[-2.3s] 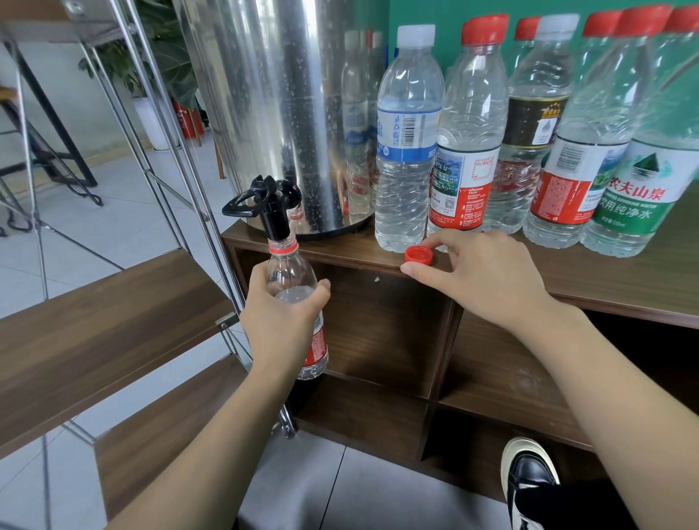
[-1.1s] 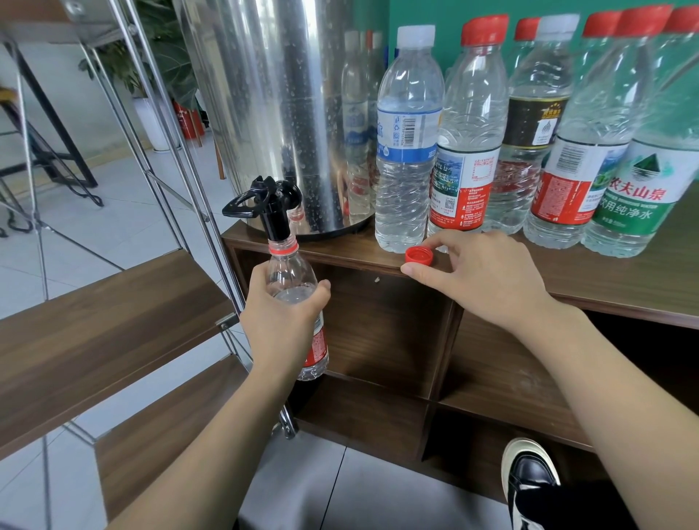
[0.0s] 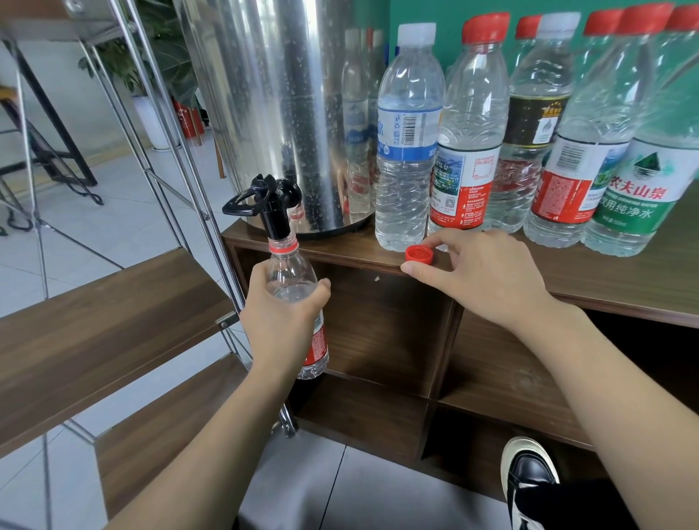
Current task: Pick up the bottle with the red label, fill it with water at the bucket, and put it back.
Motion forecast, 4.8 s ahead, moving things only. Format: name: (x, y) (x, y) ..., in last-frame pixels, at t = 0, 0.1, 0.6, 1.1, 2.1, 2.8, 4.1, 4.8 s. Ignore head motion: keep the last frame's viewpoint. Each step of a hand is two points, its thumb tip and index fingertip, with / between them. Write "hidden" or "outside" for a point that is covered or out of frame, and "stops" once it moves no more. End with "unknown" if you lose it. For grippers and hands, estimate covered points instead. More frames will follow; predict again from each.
right hand: (406, 261)/(422, 244) (407, 262)/(422, 245) (407, 262)/(422, 245) (407, 262)/(422, 245) (407, 262)/(422, 246) (406, 258)/(423, 238) (286, 204)/(303, 195) (240, 211)/(249, 194)

